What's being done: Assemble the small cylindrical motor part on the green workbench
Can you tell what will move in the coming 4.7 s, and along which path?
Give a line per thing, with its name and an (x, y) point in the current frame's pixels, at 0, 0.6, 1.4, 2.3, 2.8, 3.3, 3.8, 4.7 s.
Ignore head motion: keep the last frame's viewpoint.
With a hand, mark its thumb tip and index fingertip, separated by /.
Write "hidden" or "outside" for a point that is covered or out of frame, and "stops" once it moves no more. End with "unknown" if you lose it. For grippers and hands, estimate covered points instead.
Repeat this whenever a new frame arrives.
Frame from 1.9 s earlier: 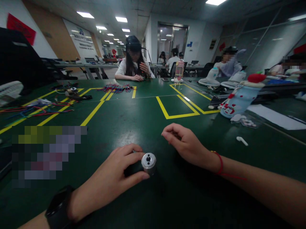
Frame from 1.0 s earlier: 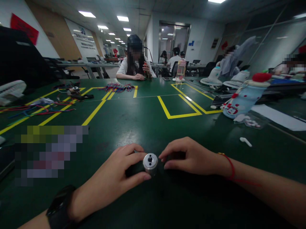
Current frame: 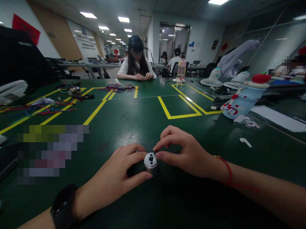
small metal ring: (155, 153) (149, 155) (158, 147) (165, 167) (165, 163) (160, 159) (155, 156) (164, 154)
left hand: (150, 174)/(153, 162) (147, 171)/(151, 159) (152, 173)/(155, 161) (150, 172)/(153, 161) (153, 172)/(155, 162) (151, 174)/(155, 160) (155, 171)/(158, 159) (152, 172)/(155, 161)
right hand: (158, 157)/(156, 151) (176, 116)/(176, 122) (159, 151)/(157, 149) (180, 122)/(179, 125) (168, 168)/(165, 162) (153, 162)/(149, 158) (178, 124)/(177, 125) (167, 155)/(164, 154)

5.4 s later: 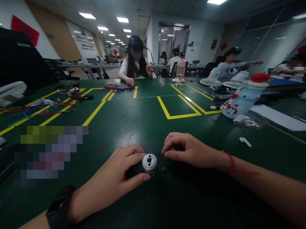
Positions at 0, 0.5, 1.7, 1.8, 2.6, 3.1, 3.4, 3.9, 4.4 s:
small metal ring: (164, 169) (164, 169) (164, 169) (164, 169) (144, 159) (158, 164) (165, 167) stops
right hand: (166, 156)/(164, 154) (171, 152)/(167, 144) (163, 142)/(159, 137) (175, 125)/(173, 124) (145, 166)/(144, 161) (164, 174)/(161, 170) (171, 146)/(167, 143) (176, 139)/(175, 135) (150, 159)/(147, 153)

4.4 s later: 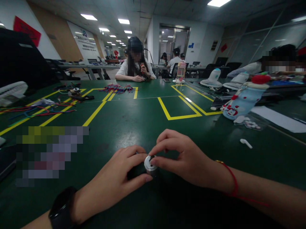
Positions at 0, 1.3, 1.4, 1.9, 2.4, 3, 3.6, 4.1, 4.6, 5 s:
small metal ring: (168, 169) (168, 169) (168, 169) (168, 169) (168, 169) (165, 166) (155, 159) (155, 159) (146, 162) (164, 154)
left hand: (150, 176)/(153, 164) (144, 178)/(148, 165) (143, 178)/(147, 165) (151, 173)/(154, 163) (150, 171)/(154, 160) (149, 172)/(152, 163) (153, 175)/(156, 163) (155, 180)/(159, 167) (144, 184)/(148, 170) (154, 181)/(155, 169)
right hand: (154, 162)/(151, 156) (164, 141)/(159, 142) (151, 157)/(146, 149) (171, 168)/(167, 164) (177, 127)/(177, 129) (167, 172)/(164, 165) (166, 147)/(162, 142) (182, 124)/(181, 127) (147, 170)/(147, 166) (167, 160)/(166, 157)

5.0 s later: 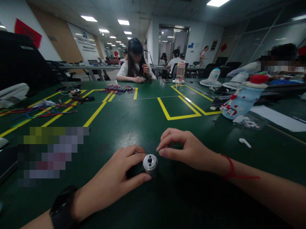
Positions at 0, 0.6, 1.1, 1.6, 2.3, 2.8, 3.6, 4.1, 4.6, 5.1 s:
small metal ring: (158, 151) (162, 168) (162, 168) (156, 157) (149, 158) (145, 159) (142, 154) (161, 162) (160, 165) (160, 165)
left hand: (149, 176)/(151, 166) (145, 175)/(148, 164) (146, 176)/(150, 166) (147, 176)/(150, 166) (145, 181)/(150, 166) (143, 175)/(147, 164) (142, 175)/(144, 164) (148, 167)/(150, 160) (145, 169)/(148, 159) (145, 174)/(148, 164)
right hand: (160, 156)/(159, 154) (164, 163)/(161, 158) (176, 127)/(176, 129) (157, 162)/(157, 158) (147, 176)/(142, 166) (182, 115)/(180, 119) (142, 156)/(142, 154) (164, 163)/(159, 159) (172, 126)/(172, 127) (165, 173)/(161, 163)

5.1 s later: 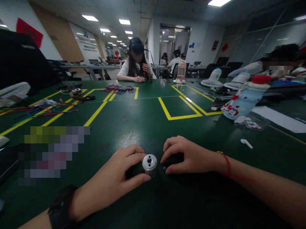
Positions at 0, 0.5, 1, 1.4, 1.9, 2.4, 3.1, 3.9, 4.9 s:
small metal ring: (164, 168) (164, 168) (164, 168) (164, 168) (164, 168) (164, 168) (164, 168) (142, 158) (146, 165)
left hand: (149, 175)/(151, 165) (148, 174)/(152, 161) (148, 175)/(152, 165) (147, 176)/(152, 164) (151, 178)/(155, 164) (153, 171)/(155, 162) (148, 176)/(152, 164) (141, 177)/(144, 165) (144, 184)/(148, 171)
right hand: (168, 174)/(164, 164) (149, 163)/(146, 159) (180, 118)/(180, 126) (179, 118)/(180, 127) (153, 164)/(150, 160) (171, 170)/(166, 167) (180, 124)/(179, 125) (141, 163)/(140, 159) (182, 117)/(180, 121)

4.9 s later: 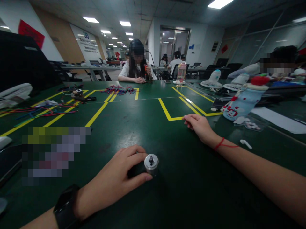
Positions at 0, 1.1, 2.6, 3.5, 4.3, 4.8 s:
small metal ring: (152, 158) (159, 146) (143, 158) (143, 158) (143, 158) (155, 147)
left hand: (150, 175)/(153, 164) (145, 177)/(148, 169) (138, 178)/(141, 169) (140, 175)/(143, 165) (140, 178)/(145, 162) (143, 172)/(146, 162)
right hand: (184, 116)/(181, 120) (160, 153)/(160, 151) (168, 143)/(166, 139) (154, 141)/(154, 142) (163, 135)/(163, 136) (155, 150)/(154, 148)

